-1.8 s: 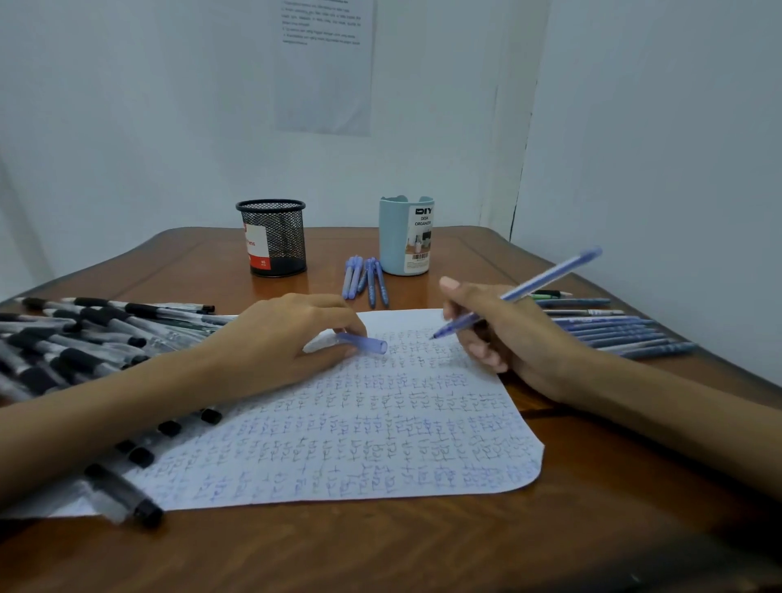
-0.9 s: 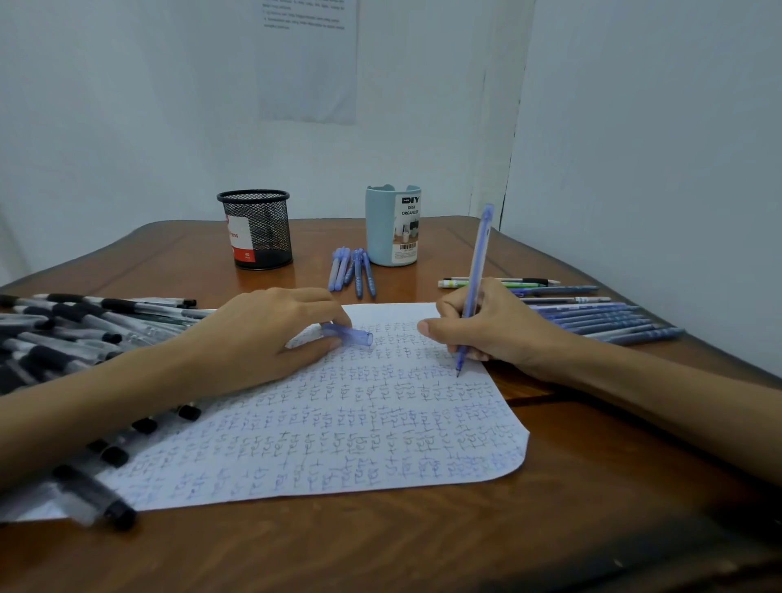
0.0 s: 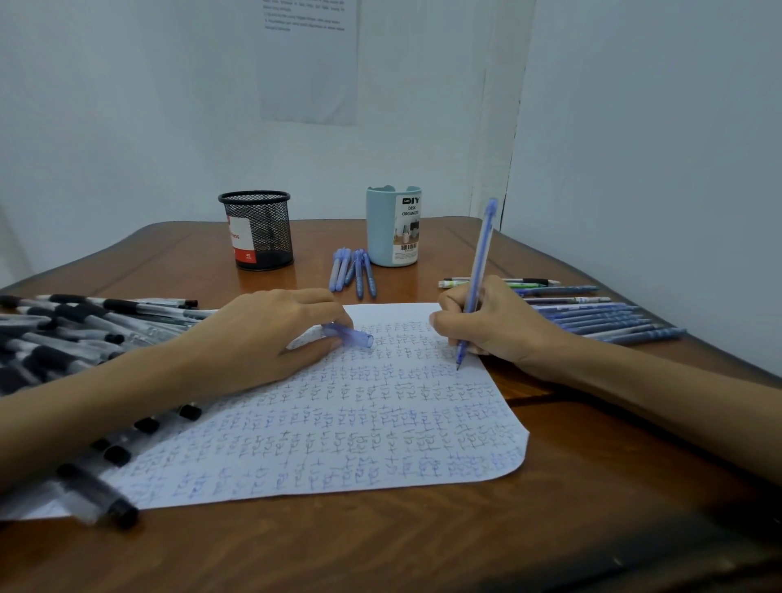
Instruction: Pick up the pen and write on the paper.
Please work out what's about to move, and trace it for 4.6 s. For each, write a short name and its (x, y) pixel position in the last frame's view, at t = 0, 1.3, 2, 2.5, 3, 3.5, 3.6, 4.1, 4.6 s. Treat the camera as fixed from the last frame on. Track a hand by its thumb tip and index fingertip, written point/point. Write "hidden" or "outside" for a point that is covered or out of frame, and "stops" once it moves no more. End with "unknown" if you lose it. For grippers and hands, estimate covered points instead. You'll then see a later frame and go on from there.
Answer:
light blue ballpoint pen: (477, 284) (466, 297) (447, 311) (433, 217) (360, 267) stops
translucent blue pen cap: (351, 335) (350, 325) (354, 325) (368, 245) (354, 248) (356, 249) (356, 249) (356, 249) hidden
light blue ballpoint pen: hidden hidden hidden hidden hidden (553, 310) (553, 310) (564, 282) (500, 313)
translucent blue pen cap: hidden hidden hidden hidden hidden (510, 313) (510, 313) (516, 273) (418, 319)
left hand: (343, 334)/(366, 317) (353, 330)/(359, 326) (355, 325)/(362, 324) (372, 340)/(367, 261) (358, 341)/(368, 311) (352, 344)/(368, 315) (357, 343)/(370, 314) (349, 347)/(368, 313) (348, 347)/(370, 313)
right hand: (424, 314)/(459, 331) (407, 301)/(417, 297) (388, 334)/(393, 321) (391, 234)/(400, 230) (369, 254)/(357, 250) (474, 275)/(449, 279) (504, 300)/(486, 297) (514, 281)/(507, 270) (416, 310)/(396, 279)

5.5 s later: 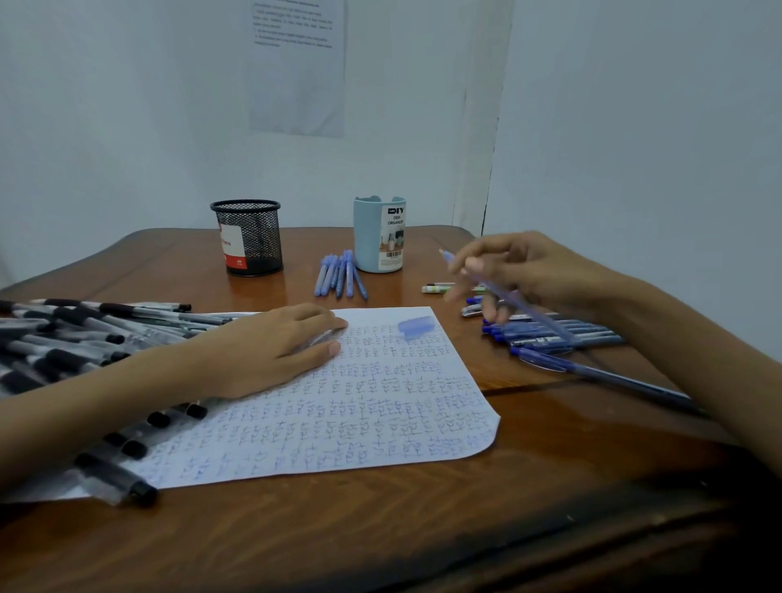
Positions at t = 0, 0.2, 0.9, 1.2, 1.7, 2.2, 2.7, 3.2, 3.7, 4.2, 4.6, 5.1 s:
light blue ballpoint pen: (507, 297) (494, 205) (469, 288) (469, 289) (467, 289) (467, 289) (469, 285) (471, 276) (490, 267) (439, 315) (458, 285) (451, 317)
translucent blue pen cap: (417, 326) (417, 326) (417, 326) (417, 326) (417, 326) (417, 326) (417, 326) (417, 326) (417, 326) (379, 329) (352, 314) (340, 305)
left hand: (339, 344)/(359, 317) (337, 345)/(359, 317) (338, 345)/(359, 317) (336, 343)/(358, 317) (337, 344)/(359, 317) (337, 344)/(357, 317) (338, 343)/(358, 317) (336, 345)/(358, 317) (340, 347)/(367, 310) (364, 339)/(379, 314) (337, 314)/(348, 304) (328, 306)/(337, 297)
right hand: (464, 265)/(447, 271) (467, 234)/(454, 228) (416, 278)/(436, 328) (407, 315)/(448, 333) (426, 322)/(452, 333) (421, 317)/(449, 332) (422, 312)/(449, 328) (407, 298)/(444, 324) (443, 262)/(441, 271) (383, 337)/(393, 313) (409, 255)/(389, 267) (398, 313)/(411, 306)

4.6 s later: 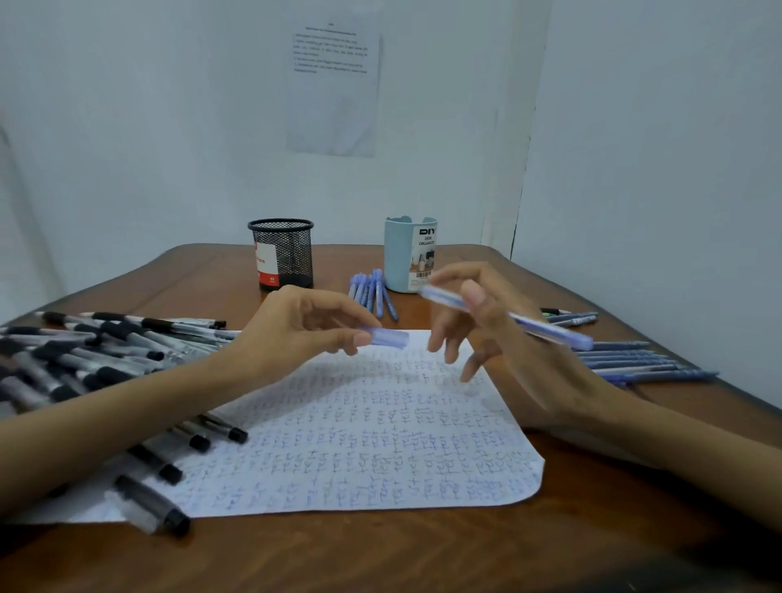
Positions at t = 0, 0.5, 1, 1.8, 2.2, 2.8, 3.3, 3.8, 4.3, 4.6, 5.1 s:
light blue ballpoint pen: (503, 317) (495, 349) (472, 358) (515, 278) (358, 293) (348, 293) stops
translucent blue pen cap: (385, 337) (373, 328) (392, 353) (435, 302) (403, 293) (371, 285) (353, 281) (353, 281) hidden hidden hidden
blue retractable pen: hidden hidden hidden hidden hidden hidden (542, 318) (576, 297) (508, 288) (534, 284) (541, 317)
left hand: (370, 338)/(380, 327) (361, 329)/(369, 319) (380, 351)/(395, 348) (392, 367)/(413, 338) (387, 370)/(409, 351) (382, 370)/(405, 351) (386, 375)/(414, 353) (383, 380)/(414, 360) (456, 396)/(459, 349) (441, 395)/(459, 350) (445, 397)/(457, 356)
right hand: (449, 283)/(426, 292) (434, 340)/(447, 333) (421, 363)/(419, 357) (455, 284)/(474, 285) (359, 276)/(350, 269) (357, 259)/(333, 260) (519, 305)/(501, 311) (565, 306)/(560, 290) (503, 272)/(511, 219) (507, 255)/(525, 268) (460, 301)/(468, 339)

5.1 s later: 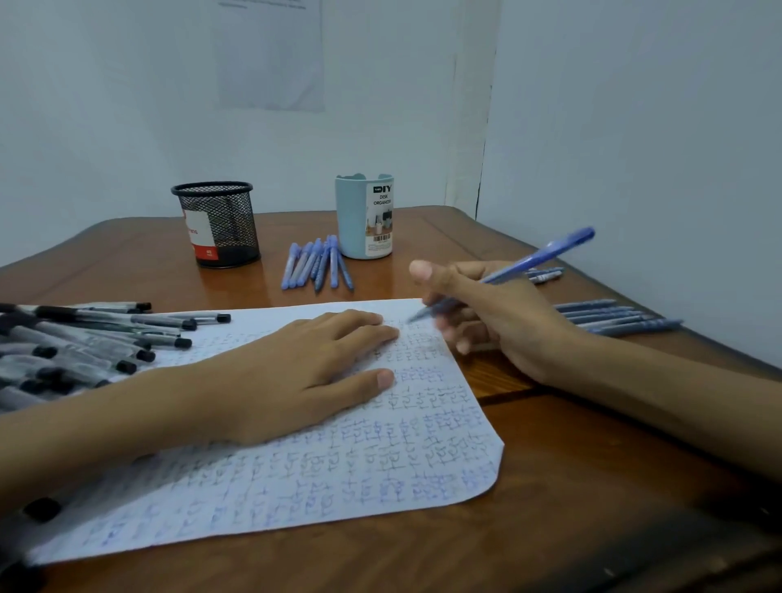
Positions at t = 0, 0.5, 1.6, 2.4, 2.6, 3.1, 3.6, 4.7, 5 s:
blue retractable pen: (503, 275) (472, 281) (473, 274) (472, 264) (481, 301) (488, 305) (467, 285) (350, 259) (350, 259)
left hand: (401, 372)/(416, 324) (397, 374)/(417, 323) (396, 373)/(418, 320) (395, 362)/(405, 300) (396, 361)/(409, 313) (394, 360)/(406, 317) (393, 358)/(405, 316) (372, 344)/(383, 299) (372, 342)/(386, 306)
right hand: (413, 263)/(425, 305) (392, 310)/(447, 332) (417, 307)/(451, 326) (422, 241)/(446, 295) (426, 245)/(421, 248) (435, 237)/(408, 268) (417, 239)/(414, 278) (331, 220)/(326, 218) (451, 300)/(449, 298)

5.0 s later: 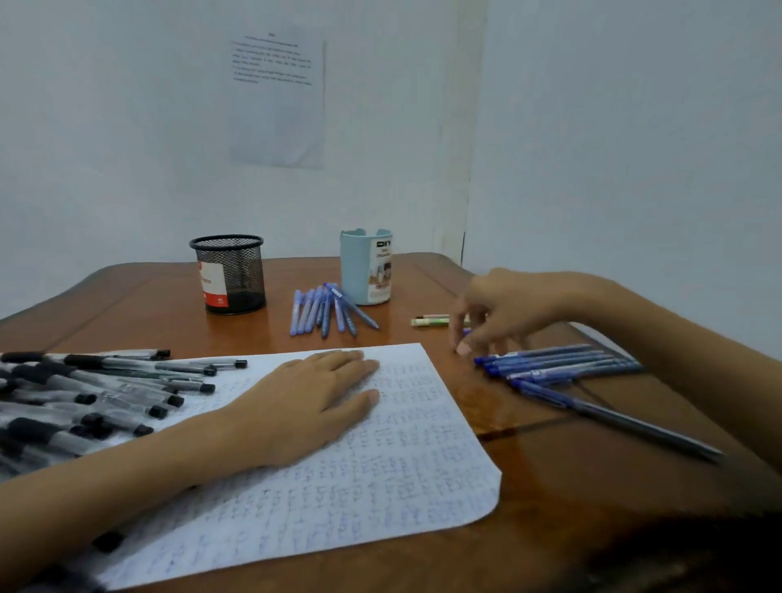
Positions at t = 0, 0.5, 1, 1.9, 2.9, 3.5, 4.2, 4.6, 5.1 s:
blue retractable pen: (613, 417) (607, 418) (536, 365) (504, 304) (467, 312) (470, 338) (467, 337) (470, 333) (473, 327)
right hand: (451, 347)/(449, 345) (510, 394)/(507, 362) (472, 328)/(464, 309) (482, 252)/(502, 267) (439, 287)/(417, 304) (402, 346)/(455, 367) (415, 356)/(450, 373) (418, 351)/(449, 370) (418, 344)/(452, 365)

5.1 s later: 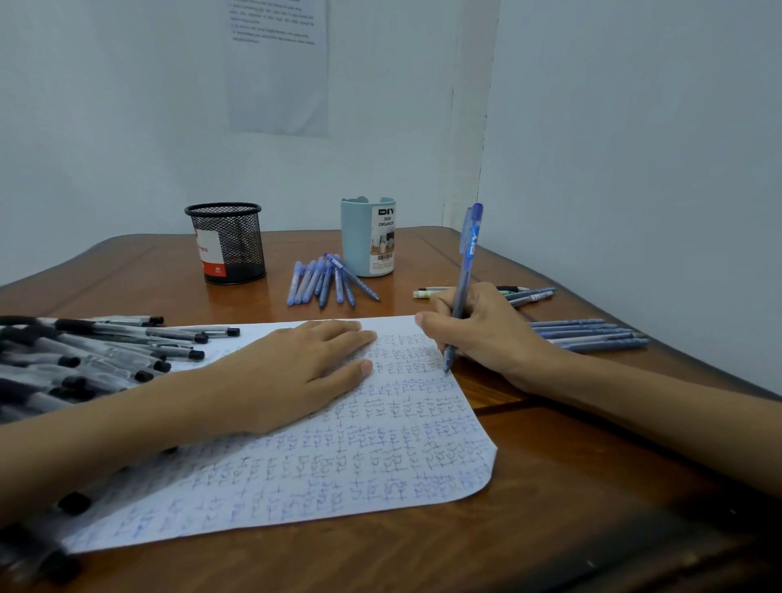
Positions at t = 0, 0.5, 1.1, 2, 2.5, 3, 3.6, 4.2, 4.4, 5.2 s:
blue retractable pen: (463, 287) (467, 282) (457, 308) (465, 312) (388, 268) (336, 268) (291, 280) (261, 307) stops
sheet of paper with handwriting: (283, 425) (283, 425) (283, 425) (283, 425) (283, 425) (280, 417) (257, 421) (343, 490) (355, 477) (362, 465)
left hand: (376, 360)/(393, 320) (376, 358)/(392, 320) (377, 359)/(393, 319) (377, 359)/(391, 321) (348, 348)/(348, 318) (307, 332)/(295, 316) (277, 322)/(298, 311) (289, 330)/(291, 317) (280, 309)/(275, 315) (230, 465)/(300, 391)
right hand: (413, 313)/(447, 335) (403, 294)/(445, 329) (432, 264)/(407, 283) (421, 268)/(389, 305) (367, 263)/(365, 276) (322, 264)/(341, 263) (297, 328)/(308, 329) (426, 433)/(399, 359) (421, 416)/(397, 356) (315, 393)/(306, 343)

